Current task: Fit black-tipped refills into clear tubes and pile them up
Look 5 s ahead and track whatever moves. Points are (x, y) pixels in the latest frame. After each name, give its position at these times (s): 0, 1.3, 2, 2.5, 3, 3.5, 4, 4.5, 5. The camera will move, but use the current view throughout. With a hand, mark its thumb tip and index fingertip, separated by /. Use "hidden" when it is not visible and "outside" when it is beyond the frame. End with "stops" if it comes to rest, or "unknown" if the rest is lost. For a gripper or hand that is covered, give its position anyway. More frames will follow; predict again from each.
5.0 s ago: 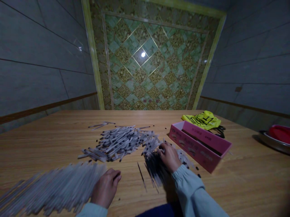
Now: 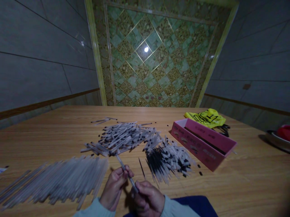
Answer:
clear pen tube: (127, 172) (123, 167) (136, 186) (128, 169) stops
left hand: (129, 170)/(129, 170) (128, 166)/(128, 166) (134, 184)/(140, 178) (130, 169)/(131, 166) (129, 168)/(130, 167) (129, 167)/(130, 167) (129, 167)/(130, 167) (129, 168)/(129, 167) (127, 166)/(127, 166)
right hand: (137, 181)/(133, 195) (150, 163)/(150, 164) (148, 165)/(146, 169) (142, 170)/(144, 185) (140, 175)/(139, 181) (138, 178)/(140, 180) (138, 179)/(141, 177) (140, 174)/(138, 184) (141, 181)/(143, 180)

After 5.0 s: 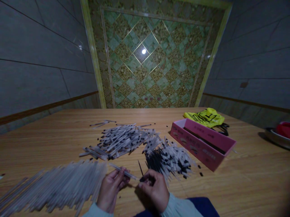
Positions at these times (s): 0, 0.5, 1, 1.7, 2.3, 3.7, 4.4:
clear pen tube: (125, 172) (121, 170) (122, 174) (90, 174) hidden hidden hidden
thin black refill: hidden (133, 177) (130, 191) (146, 171) (142, 172) stops
left hand: (126, 169)/(127, 170) (124, 169)/(125, 169) (122, 167)/(123, 165) (93, 172)/(91, 173) (99, 171)/(100, 165) (125, 182)/(130, 164) (127, 171)/(128, 170)
right hand: (140, 185)/(143, 183) (143, 174)/(139, 190) (138, 214)/(139, 212) (153, 179)/(153, 182) (169, 156)/(168, 154) (123, 213)/(119, 183) (143, 172)/(136, 184)

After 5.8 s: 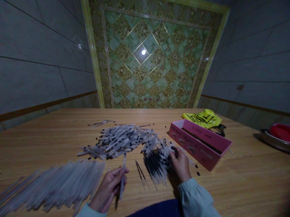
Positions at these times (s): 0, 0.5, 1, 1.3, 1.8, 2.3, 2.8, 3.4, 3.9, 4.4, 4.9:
clear pen tube: (123, 176) (127, 193) (125, 172) (125, 173) (124, 172) (124, 172) (124, 173) (124, 172) (124, 172) (118, 168) (124, 173)
thin black refill: hidden hidden hidden hidden hidden hidden hidden hidden hidden (129, 173) (132, 183)
left hand: (126, 170)/(128, 171) (131, 182)/(136, 175) (128, 173)/(129, 171) (127, 172)/(129, 171) (125, 170)/(126, 170) (125, 171)/(126, 170) (125, 171)/(126, 170) (126, 171)/(127, 170) (125, 171)/(126, 170) (119, 167)/(120, 165) (126, 168)/(127, 168)
right hand: (169, 151)/(170, 148) (142, 173)/(142, 173) (141, 173)/(141, 182) (139, 175)/(141, 184) (138, 178)/(139, 186) (137, 179)/(138, 186) (136, 184)/(138, 185) (138, 179)/(138, 186) (136, 184)/(140, 182) (137, 186)/(137, 187) (136, 192)/(136, 195)

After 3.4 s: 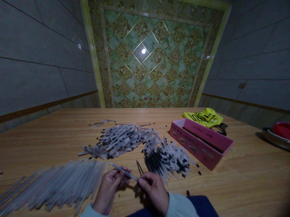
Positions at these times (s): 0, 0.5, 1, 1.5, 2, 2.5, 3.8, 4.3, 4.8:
clear pen tube: (125, 172) (125, 172) (119, 167) (124, 172) (92, 167) (86, 171) hidden hidden hidden
thin black refill: hidden hidden (130, 173) (133, 183) (147, 173) (162, 163) hidden hidden hidden
clear pen tube: hidden hidden hidden hidden hidden hidden (135, 147) (132, 152) (122, 170)
left hand: (126, 170)/(127, 169) (126, 171)/(127, 170) (120, 166)/(120, 165) (126, 168)/(127, 168) (97, 166)/(96, 166) (89, 170)/(87, 166) (125, 176)/(130, 178) (127, 174)/(131, 175) (119, 170)/(120, 164)
right hand: (139, 178)/(139, 186) (136, 184)/(140, 181) (137, 186)/(138, 186) (137, 192)/(137, 195) (148, 178)/(149, 182) (164, 165)/(166, 165) (142, 154)/(137, 148) (133, 160)/(131, 153) (130, 201)/(129, 184)

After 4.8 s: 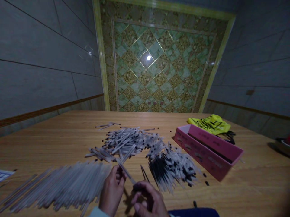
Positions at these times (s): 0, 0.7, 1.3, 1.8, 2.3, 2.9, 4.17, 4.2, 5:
clear pen tube: (127, 174) (129, 176) (130, 177) (121, 171) (125, 173) (137, 195) (131, 177) stops
left hand: (124, 174)/(124, 168) (132, 174)/(132, 173) (135, 179)/(135, 177) (126, 170)/(126, 171) (131, 172)/(130, 174) (140, 195)/(142, 191) (135, 175)/(132, 174) stops
right hand: (136, 206)/(134, 189) (146, 182)/(144, 178) (143, 193)/(138, 205) (164, 163)/(164, 165) (177, 157)/(178, 153) (152, 174)/(148, 167) (147, 180)/(145, 192) (147, 180)/(145, 192) (145, 183)/(145, 190)

